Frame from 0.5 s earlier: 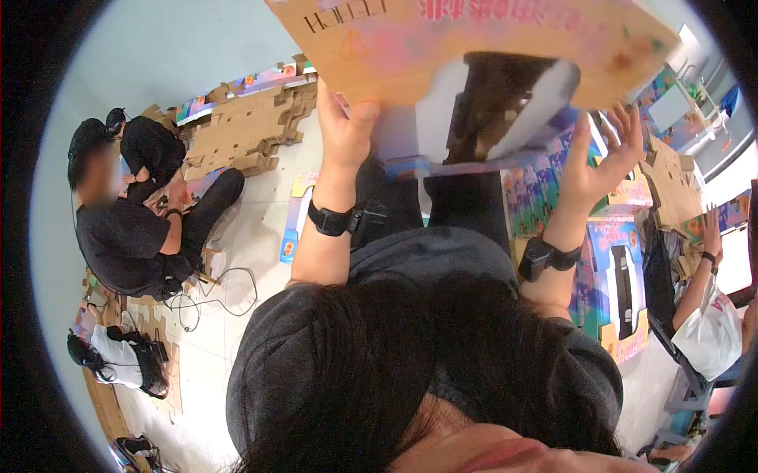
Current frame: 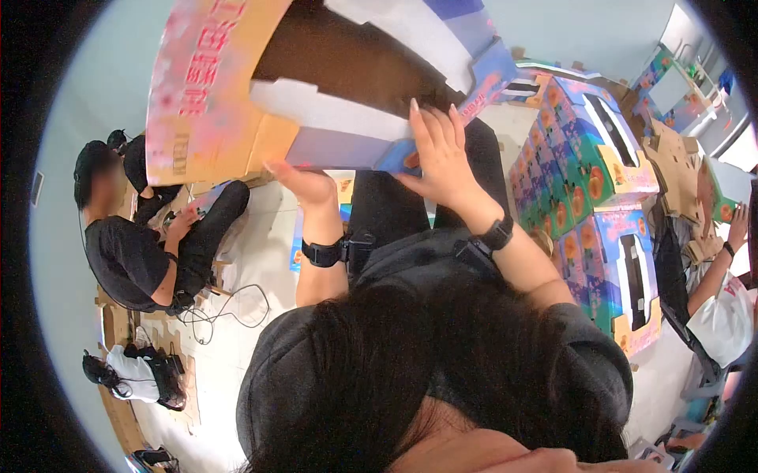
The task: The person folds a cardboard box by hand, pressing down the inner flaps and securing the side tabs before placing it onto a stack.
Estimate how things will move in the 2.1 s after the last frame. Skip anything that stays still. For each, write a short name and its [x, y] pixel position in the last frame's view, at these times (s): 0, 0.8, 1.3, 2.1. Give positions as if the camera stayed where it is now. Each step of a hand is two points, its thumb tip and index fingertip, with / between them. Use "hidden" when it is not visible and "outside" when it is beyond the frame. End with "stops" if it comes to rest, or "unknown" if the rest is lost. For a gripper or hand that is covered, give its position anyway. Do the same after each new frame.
colorful peach gift box: [332, 83] [376, 93] [375, 94] [383, 102]
left hand: [258, 165]/[275, 123] [354, 170]/[345, 146] [358, 173]/[348, 152] [349, 183]/[340, 146]
right hand: [400, 171]/[411, 103] [444, 157]/[461, 94] [560, 94]/[477, 72] [541, 124]/[441, 118]

